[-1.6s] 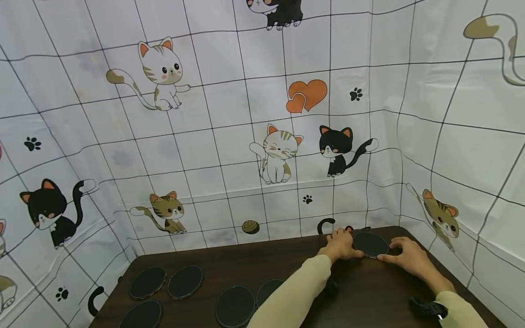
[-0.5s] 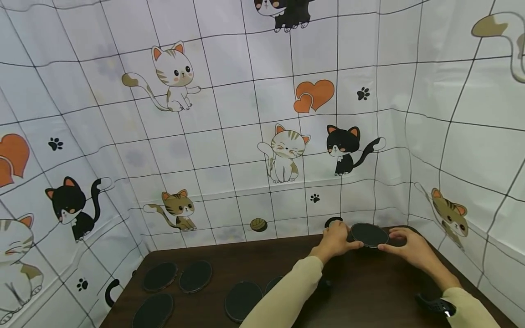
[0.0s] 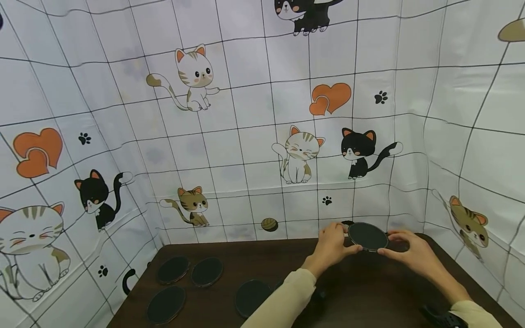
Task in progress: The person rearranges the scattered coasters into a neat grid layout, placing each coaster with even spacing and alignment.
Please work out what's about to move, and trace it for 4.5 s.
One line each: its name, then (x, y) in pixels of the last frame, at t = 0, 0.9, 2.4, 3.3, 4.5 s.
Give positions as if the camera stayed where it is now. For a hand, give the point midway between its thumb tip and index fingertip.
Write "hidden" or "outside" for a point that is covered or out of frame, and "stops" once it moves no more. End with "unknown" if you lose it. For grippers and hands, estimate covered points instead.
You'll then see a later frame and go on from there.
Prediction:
round black coaster: (367, 237) (340, 247) (331, 278) (330, 286) (328, 288)
left hand: (356, 240) (331, 254) (321, 285) (319, 297) (318, 293)
right hand: (384, 243) (359, 250) (349, 279) (351, 293) (349, 293)

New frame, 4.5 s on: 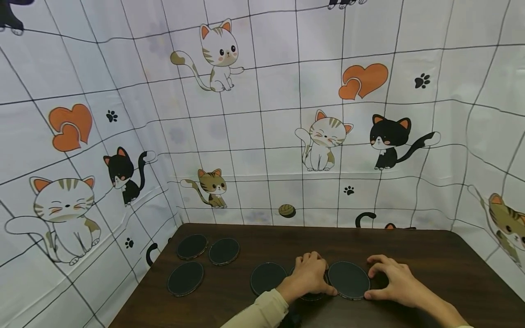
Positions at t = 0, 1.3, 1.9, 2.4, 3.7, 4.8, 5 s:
left hand: (336, 284) (254, 251) (230, 246) (222, 249) (214, 258) stops
right hand: (369, 286) (333, 260) (290, 252) (257, 246) (237, 247) stops

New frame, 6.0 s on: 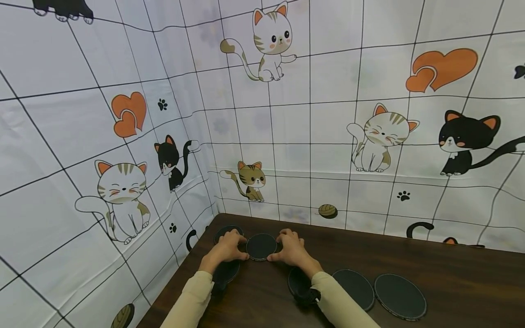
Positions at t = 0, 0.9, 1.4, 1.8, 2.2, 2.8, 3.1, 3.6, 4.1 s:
round black coaster: (262, 247) (263, 244) (269, 241) (274, 236) (277, 236) (284, 234) (290, 236) (295, 235) (309, 234)
left hand: (250, 250) (252, 248) (258, 243) (263, 241) (265, 240) (272, 239) (277, 241) (282, 239) (296, 238)
right hand: (274, 250) (275, 248) (282, 243) (288, 239) (290, 237) (299, 238) (305, 239) (310, 236) (326, 237)

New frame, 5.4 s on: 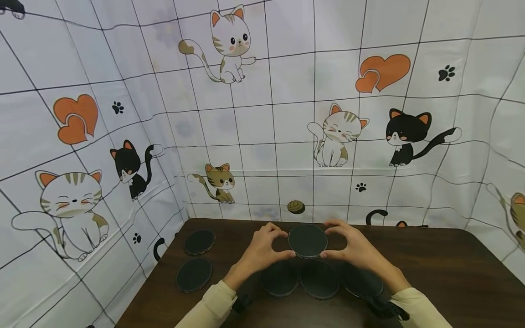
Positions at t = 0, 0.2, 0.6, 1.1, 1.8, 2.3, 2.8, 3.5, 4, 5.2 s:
round black coaster: (308, 241) (312, 245) (320, 253) (336, 266) (353, 294) (363, 310) (369, 319) (373, 320) (373, 319) (369, 313)
left hand: (294, 245) (299, 250) (304, 256) (318, 269) (333, 298) (345, 314) (347, 326) (349, 322) (350, 322) (336, 317)
right hand: (324, 244) (330, 249) (337, 257) (353, 268) (373, 297) (383, 311) (390, 320) (393, 321) (393, 317) (393, 306)

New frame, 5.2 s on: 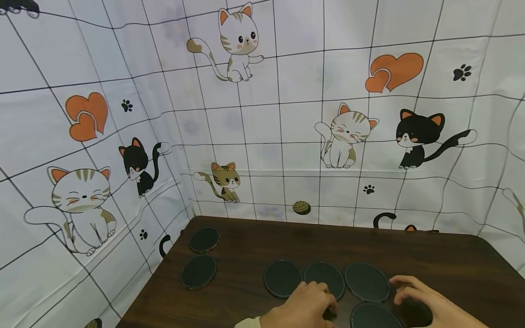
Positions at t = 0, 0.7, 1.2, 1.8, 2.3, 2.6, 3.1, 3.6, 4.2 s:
left hand: (340, 320) (287, 272) (252, 244) (226, 234) (209, 238) (202, 242) (200, 244) (201, 249) (207, 247)
right hand: (400, 312) (348, 275) (300, 252) (266, 242) (254, 238) (251, 240) (251, 242) (252, 244) (251, 247)

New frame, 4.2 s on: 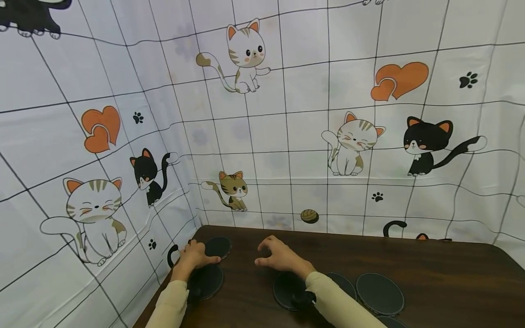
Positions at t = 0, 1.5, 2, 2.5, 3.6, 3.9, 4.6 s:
round black coaster: (217, 249) (249, 261) (250, 258) (263, 253) (305, 268) (314, 273) (331, 297)
left hand: (214, 256) (243, 263) (243, 261) (256, 255) (294, 270) (302, 275) (315, 296)
right hand: (259, 256) (263, 263) (264, 260) (278, 255) (321, 270) (332, 276) (348, 300)

